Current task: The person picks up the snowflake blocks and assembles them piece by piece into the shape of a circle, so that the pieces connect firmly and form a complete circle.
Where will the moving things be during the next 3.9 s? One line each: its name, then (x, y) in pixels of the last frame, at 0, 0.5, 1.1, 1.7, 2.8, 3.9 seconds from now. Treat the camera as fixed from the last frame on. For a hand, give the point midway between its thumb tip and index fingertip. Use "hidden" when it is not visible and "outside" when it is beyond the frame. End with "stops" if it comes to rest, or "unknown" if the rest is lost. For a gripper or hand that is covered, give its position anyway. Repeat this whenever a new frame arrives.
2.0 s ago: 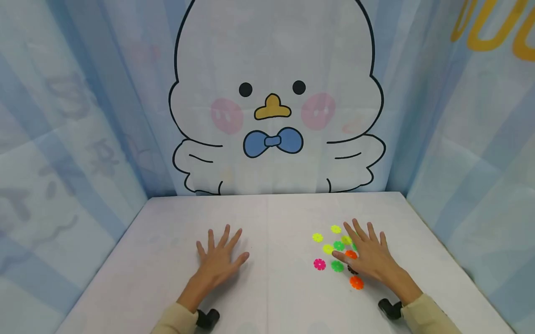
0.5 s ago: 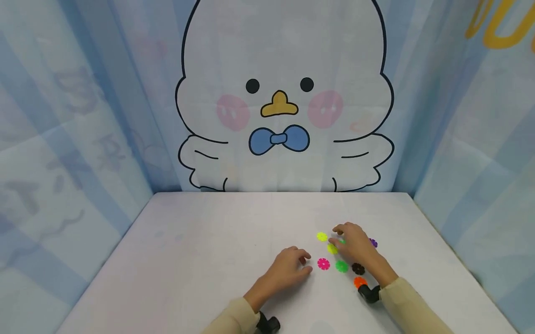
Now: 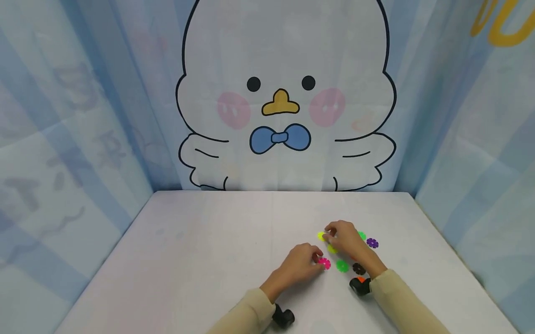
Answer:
pink snowflake block: (325, 263) (326, 264) (326, 263) (324, 264) (282, 247) (277, 241)
yellow snowflake block: (322, 237) (322, 235) (323, 235) (323, 234) (308, 237) (287, 239)
left hand: (324, 261) (328, 262) (328, 261) (326, 262) (283, 248) (279, 242)
right hand: (325, 233) (323, 235) (323, 235) (324, 233) (310, 235) (291, 236)

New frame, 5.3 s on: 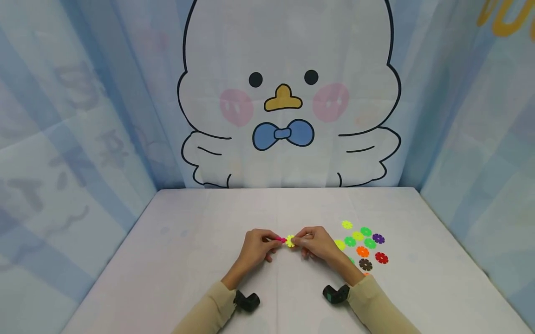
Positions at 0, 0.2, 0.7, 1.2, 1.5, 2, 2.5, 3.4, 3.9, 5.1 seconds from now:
right hand: (294, 239) (294, 240) (294, 241) (295, 241) (294, 241) (295, 239) (296, 237) (317, 235) (339, 241) (337, 243)

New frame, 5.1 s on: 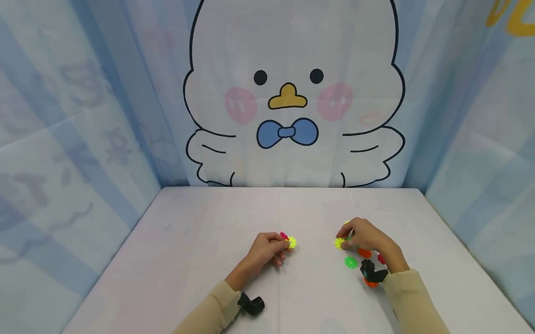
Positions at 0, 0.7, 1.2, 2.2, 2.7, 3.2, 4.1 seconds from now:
yellow snowflake block: (340, 243) (340, 243) (338, 243) (313, 240) (304, 240) (300, 240) (297, 241)
right hand: (340, 243) (340, 243) (339, 242) (314, 239) (305, 239) (303, 239) (301, 241)

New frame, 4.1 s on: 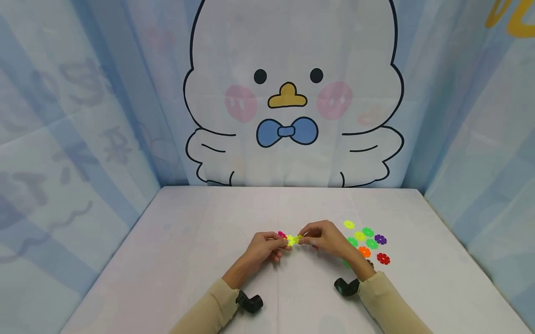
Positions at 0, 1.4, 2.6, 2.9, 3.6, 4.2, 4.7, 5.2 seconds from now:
yellow snowflake block: (349, 225) hidden (348, 224) (349, 224) (347, 224) (343, 227) (318, 235) (307, 239)
right hand: (300, 240) (320, 229) (349, 224) (350, 224) (347, 223) (342, 225) (318, 232) (308, 237)

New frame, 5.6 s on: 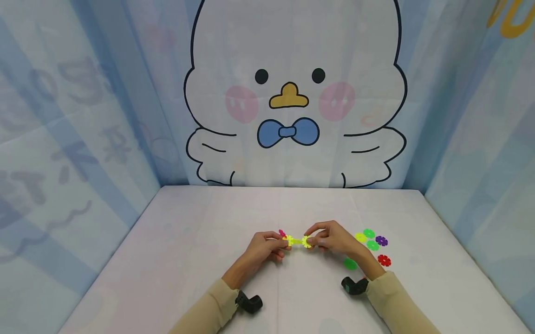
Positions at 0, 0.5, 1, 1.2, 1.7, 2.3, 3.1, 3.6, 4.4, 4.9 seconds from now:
pink snowflake block: (282, 233) (282, 234) (282, 234) (282, 235) (283, 230) (289, 222) stops
yellow snowflake block: (307, 241) (304, 243) (304, 244) (302, 244) (302, 244) (299, 244) (293, 247) stops
right hand: (307, 239) (305, 239) (304, 240) (304, 241) (304, 241) (303, 241) (305, 240) (341, 228) (371, 228) (369, 231)

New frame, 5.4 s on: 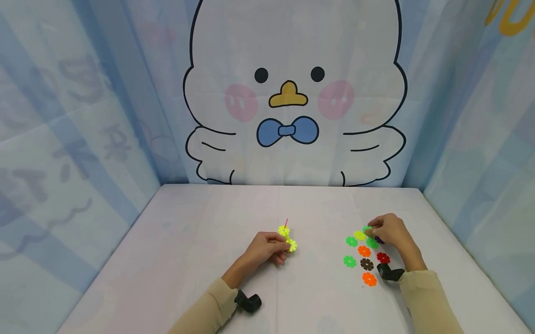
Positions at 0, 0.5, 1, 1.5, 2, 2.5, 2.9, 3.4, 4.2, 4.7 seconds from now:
green snowflake block: (368, 230) (368, 230) (361, 227) (332, 229) (308, 238) (301, 241) stops
right hand: (369, 228) (370, 229) (362, 225) (333, 228) (310, 236) (302, 240) (300, 241) (298, 242) (297, 240) (325, 232)

